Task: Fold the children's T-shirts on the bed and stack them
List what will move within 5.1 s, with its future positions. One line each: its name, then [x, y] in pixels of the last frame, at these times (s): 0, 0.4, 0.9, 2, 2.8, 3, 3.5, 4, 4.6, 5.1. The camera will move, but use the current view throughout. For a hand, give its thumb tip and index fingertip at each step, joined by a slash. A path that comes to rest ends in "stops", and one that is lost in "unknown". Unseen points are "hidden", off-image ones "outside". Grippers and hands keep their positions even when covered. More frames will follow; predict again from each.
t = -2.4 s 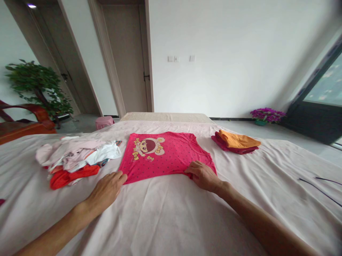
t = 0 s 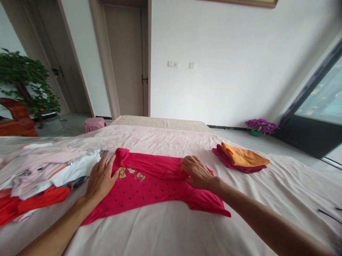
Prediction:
hot pink children's T-shirt with cartoon print: [155, 181] [154, 182] [156, 183] [156, 183] [158, 168] [151, 162] [155, 169] stops
left hand: [117, 169]/[116, 156] [115, 160]/[121, 160] [105, 173]/[106, 173] [114, 165]/[110, 163] [134, 158]/[133, 153] [166, 177]/[170, 173] [189, 188]/[190, 184] [199, 187]/[202, 188] [203, 189]/[205, 188] [177, 182]/[187, 180]
right hand: [185, 176]/[183, 173] [188, 178]/[187, 176] [208, 169]/[205, 166] [199, 163]/[203, 159] [206, 154]/[203, 152] [207, 162]/[204, 159] [198, 163]/[198, 161] [203, 161]/[199, 159] [208, 162]/[204, 159] [213, 171]/[208, 168]

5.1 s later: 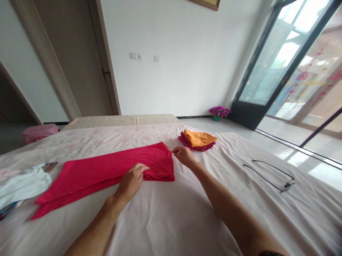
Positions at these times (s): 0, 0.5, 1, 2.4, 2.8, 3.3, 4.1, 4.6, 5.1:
hot pink children's T-shirt with cartoon print: [114, 166] [114, 167] [114, 167] [113, 168] [114, 168] [116, 167] [111, 168] stops
left hand: [141, 173]/[151, 169] [141, 170]/[145, 169] [143, 167]/[145, 168] [158, 176]/[161, 165] [163, 183]/[168, 172] [163, 187]/[169, 181] [43, 199]/[51, 196] [27, 209]/[34, 208] [34, 213]/[42, 209]
right hand: [176, 155]/[172, 154] [171, 166]/[167, 167] [171, 170]/[168, 171] [172, 157]/[174, 160] [168, 147]/[171, 148] [162, 149]/[160, 148] [138, 172]/[137, 175] [141, 170]/[139, 173] [143, 175]/[139, 177]

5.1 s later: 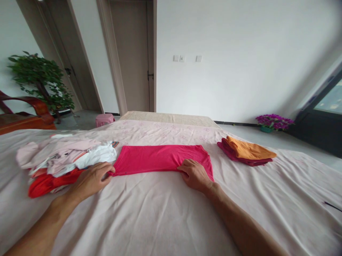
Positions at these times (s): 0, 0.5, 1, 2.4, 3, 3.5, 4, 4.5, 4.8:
left hand: [110, 175]/[113, 173] [111, 161]/[119, 161] [142, 152]/[143, 146] [136, 157]/[137, 150] [177, 178]/[186, 172] [184, 176]/[185, 178] [181, 170]/[185, 167] [178, 165]/[180, 159] [183, 167]/[187, 160]
right hand: [183, 172]/[179, 172] [186, 158]/[182, 162] [185, 154]/[187, 147] [193, 158]/[193, 150] [218, 178]/[210, 176] [214, 171]/[209, 170] [210, 163]/[206, 164] [200, 157]/[201, 158] [202, 154]/[203, 156]

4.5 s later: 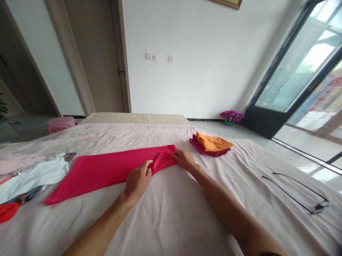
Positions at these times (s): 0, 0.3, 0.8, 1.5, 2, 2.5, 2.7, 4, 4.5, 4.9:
hot pink children's T-shirt with cartoon print: [123, 165] [122, 165] [122, 167] [122, 167] [122, 167] [122, 167] [122, 167] hidden [133, 165] [148, 162]
left hand: [149, 169]/[152, 162] [154, 170]/[158, 162] [159, 182]/[159, 167] [158, 181]/[156, 165] [136, 191]/[133, 171] [87, 196]/[84, 180] [87, 195]/[84, 180] unknown
right hand: [173, 155]/[174, 156] [175, 153]/[175, 154] [165, 163]/[164, 154] [160, 162]/[160, 153] [160, 164]/[162, 152] [151, 177]/[150, 164] unknown

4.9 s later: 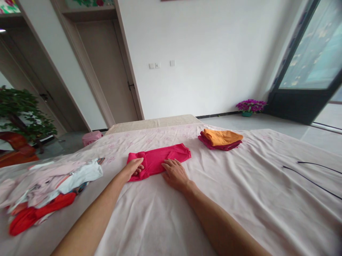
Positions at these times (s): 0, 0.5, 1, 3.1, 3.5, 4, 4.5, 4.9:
hot pink children's T-shirt with cartoon print: [157, 159] [156, 159] [156, 160] [144, 164] [156, 161] [155, 160] [151, 162] [141, 165]
right hand: [163, 174]/[160, 165] [162, 171]/[161, 163] [166, 166]/[165, 162] [171, 167]/[164, 167] stops

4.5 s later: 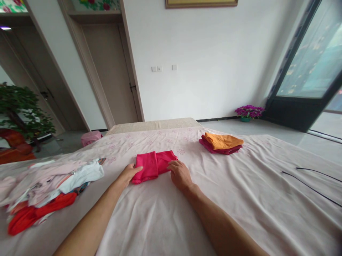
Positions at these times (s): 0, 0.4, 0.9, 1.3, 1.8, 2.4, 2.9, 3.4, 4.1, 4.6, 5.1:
hot pink children's T-shirt with cartoon print: [153, 164] [143, 167] [150, 169] [153, 165] [153, 168] [153, 168] [151, 169] [148, 170] [201, 141] [213, 140] [222, 139]
left hand: [145, 167]/[143, 165] [135, 164]/[135, 162] [156, 162]/[151, 151] [165, 174]/[164, 163] [141, 177]/[144, 168] [128, 179]/[131, 173] [130, 180]/[133, 173] [130, 180]/[134, 175] [134, 182]/[137, 178] stops
right hand: [173, 171]/[165, 170] [174, 172]/[165, 171] [175, 172]/[166, 170] [174, 170]/[166, 168] [174, 168]/[169, 165] [161, 161]/[165, 164] unknown

